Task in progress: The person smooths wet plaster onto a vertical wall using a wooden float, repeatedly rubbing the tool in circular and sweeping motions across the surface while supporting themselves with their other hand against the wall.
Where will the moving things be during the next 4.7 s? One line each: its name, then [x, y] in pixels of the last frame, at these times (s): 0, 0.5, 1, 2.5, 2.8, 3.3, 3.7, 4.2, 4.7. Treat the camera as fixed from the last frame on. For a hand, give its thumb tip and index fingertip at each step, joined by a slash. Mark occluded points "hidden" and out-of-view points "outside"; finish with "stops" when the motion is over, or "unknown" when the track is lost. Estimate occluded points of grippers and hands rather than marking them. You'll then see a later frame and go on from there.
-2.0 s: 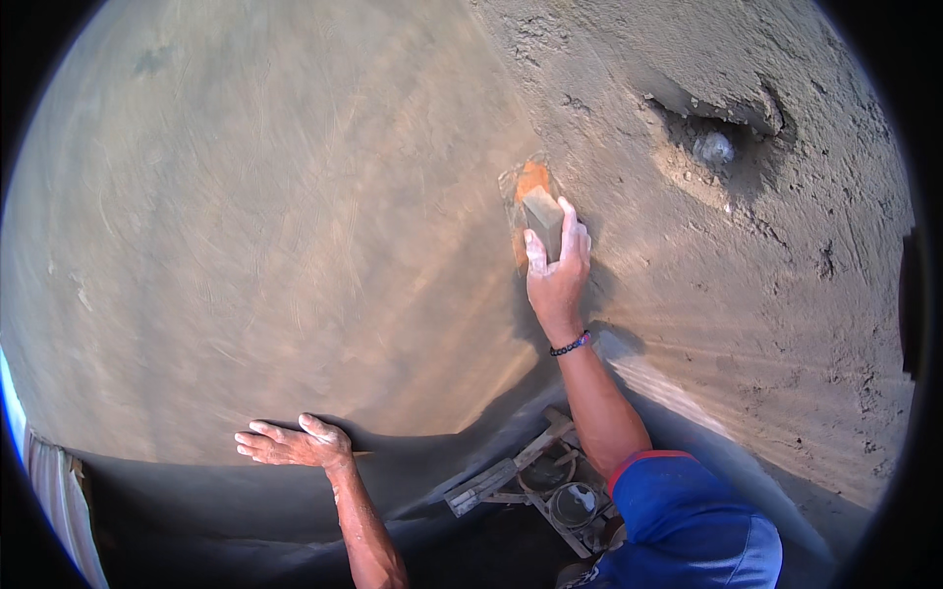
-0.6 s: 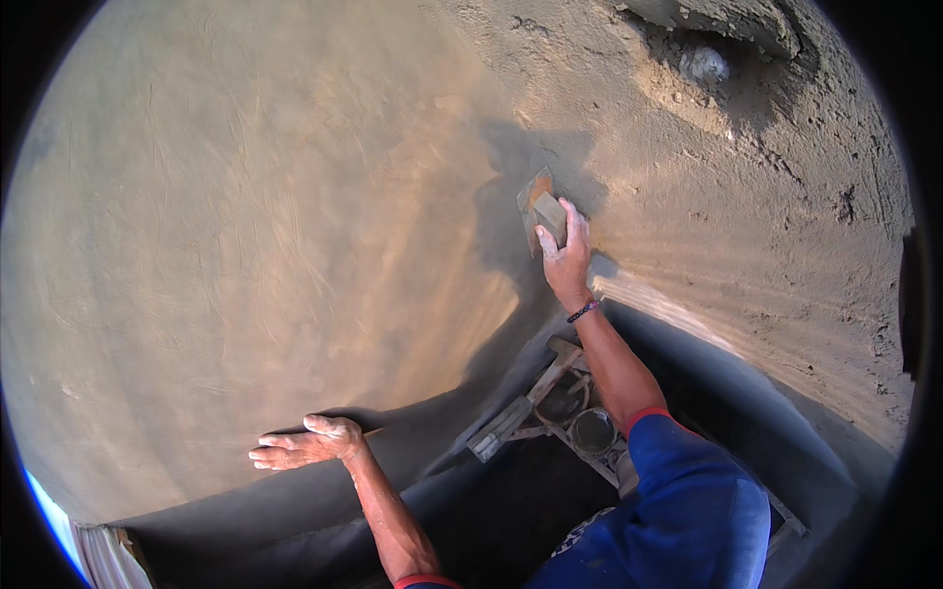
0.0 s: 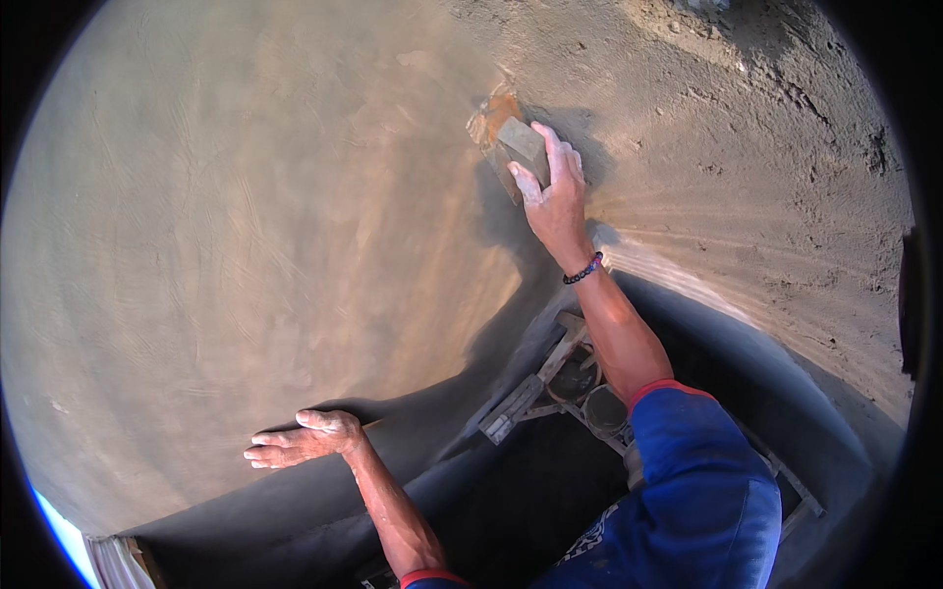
orange wooden plastering float: [513, 144] [205, 151] [110, 130] hidden hidden [506, 177] hidden [205, 62] [351, 88]
right hand: [515, 167]/[535, 122] [263, 172]/[227, 107] [156, 147]/[115, 83] unknown

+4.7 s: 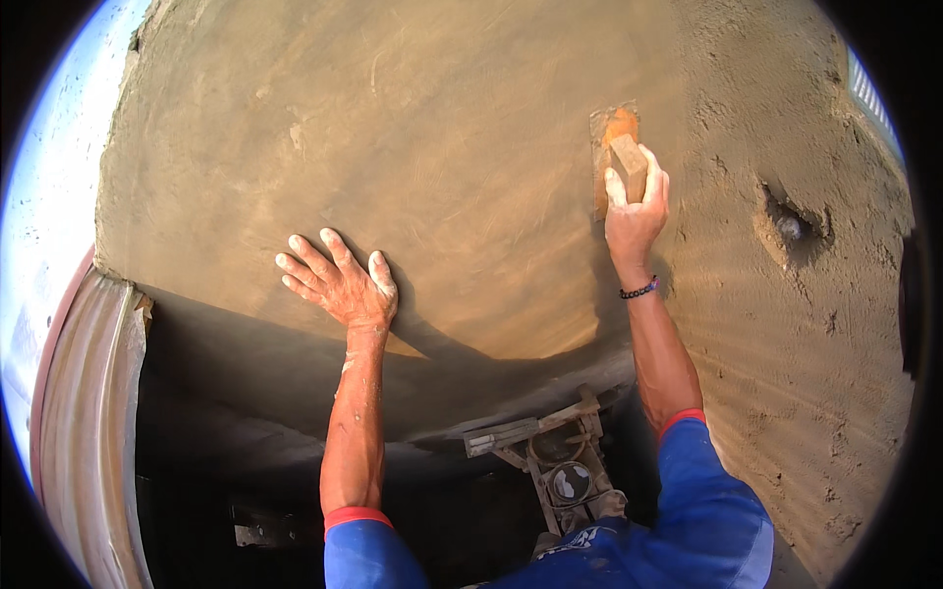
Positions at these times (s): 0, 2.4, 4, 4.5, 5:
orange wooden plastering float: [622, 161] [579, 442] [603, 440] [656, 302] [660, 206]
right hand: [609, 172]/[638, 147] [571, 448]/[578, 447] [610, 436]/[593, 426] [665, 320]/[677, 279] [659, 228]/[689, 201]

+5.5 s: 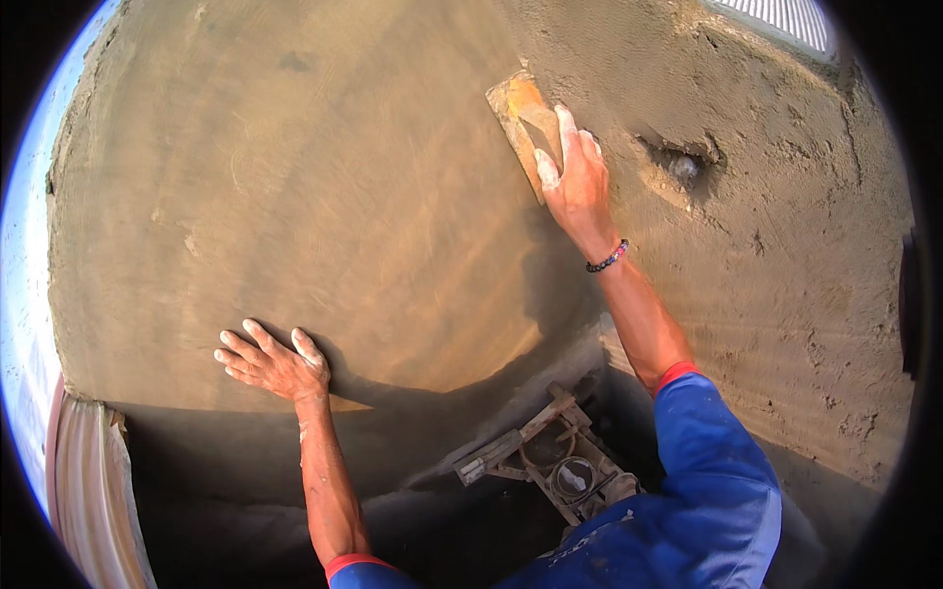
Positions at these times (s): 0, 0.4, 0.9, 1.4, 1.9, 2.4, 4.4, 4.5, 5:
orange wooden plastering float: [530, 134] [578, 265] [529, 139] [551, 266] [536, 263] [538, 259] [510, 268] [512, 288] [517, 300]
right hand: [546, 161]/[565, 111] [580, 278]/[597, 248] [545, 166]/[566, 115] [559, 281]/[573, 237] [543, 273]/[556, 232] [547, 271]/[559, 229] [520, 289]/[530, 246] [522, 311]/[530, 269] [526, 321]/[537, 281]

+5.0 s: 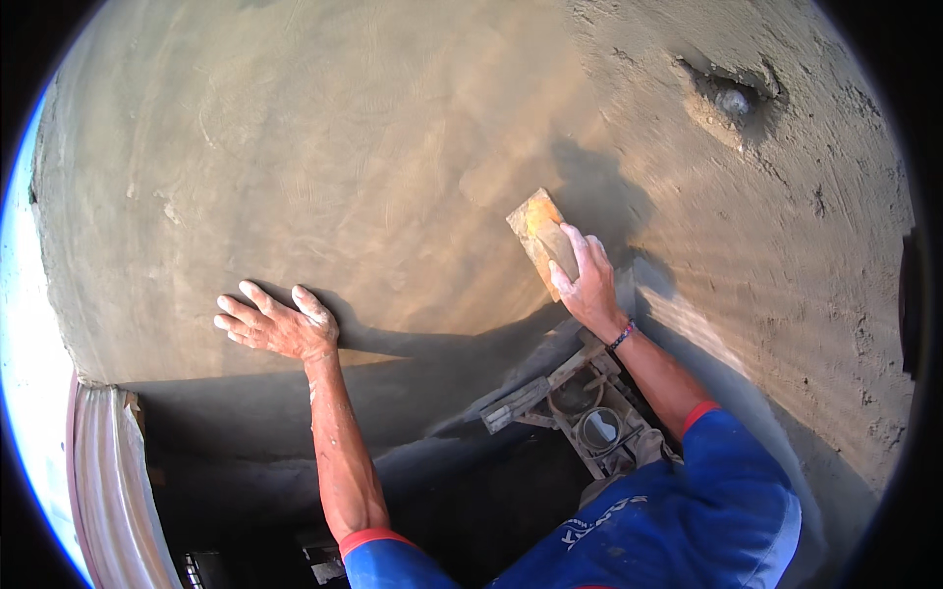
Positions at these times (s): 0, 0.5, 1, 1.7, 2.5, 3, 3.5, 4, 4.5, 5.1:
orange wooden plastering float: [545, 241] [527, 244] [562, 278] [581, 165] [552, 66] [540, 82] [558, 119] [532, 191] [535, 59] [443, 51]
right hand: [555, 266]/[567, 221] [537, 275]/[549, 226] [571, 301]/[582, 263] [586, 190]/[607, 147] [574, 94]/[589, 45] [560, 110]/[560, 46] [575, 141]/[556, 83] [550, 201]/[528, 151] [544, 78]/[527, 24] [456, 74]/[429, 12]

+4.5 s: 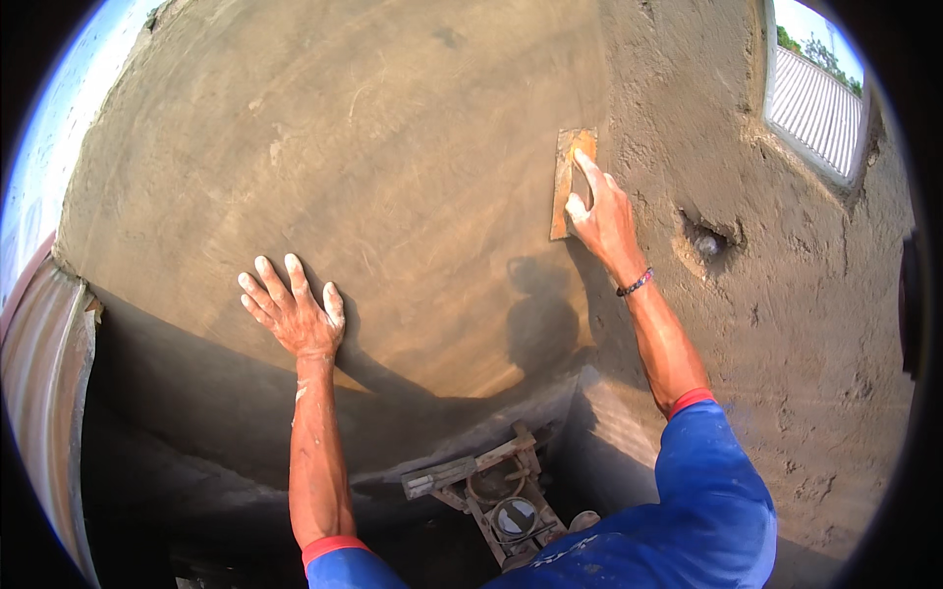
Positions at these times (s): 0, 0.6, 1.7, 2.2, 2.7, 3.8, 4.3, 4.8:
orange wooden plastering float: [575, 181] [525, 152] [540, 86] [540, 268] [527, 250] [575, 199] [567, 171] [549, 173]
right hand: [575, 197]/[580, 154] [526, 173]/[530, 120] [543, 95]/[547, 47] [542, 289]/[544, 245] [520, 278]/[525, 237] [566, 210]/[578, 176] [564, 181]/[568, 146] [546, 177]/[551, 142]

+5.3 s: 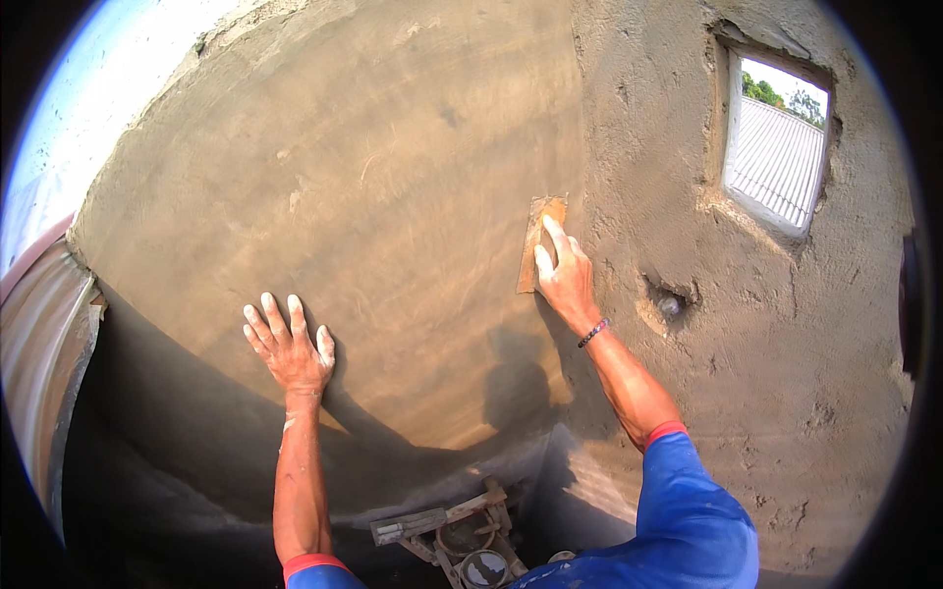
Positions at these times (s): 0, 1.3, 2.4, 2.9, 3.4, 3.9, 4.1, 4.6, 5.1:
orange wooden plastering float: [542, 243] [545, 384] [536, 237] [536, 234] [556, 264] [483, 275] [521, 284] [525, 237] [516, 188]
left hand: [318, 327]/[293, 295] [314, 328]/[280, 295] [308, 334]/[271, 301] [311, 332]/[278, 299] [315, 332]/[285, 300] [314, 332]/[286, 302] [315, 331]/[288, 301] [308, 332]/[277, 300] [310, 331]/[279, 299]
right hand: [541, 249]/[546, 219] [540, 390]/[552, 371] [531, 257]/[542, 224] [531, 254]/[538, 220] [551, 271]/[565, 245] [477, 292]/[487, 257] [514, 289]/[530, 261] [521, 240]/[546, 215] [508, 194]/[530, 166]

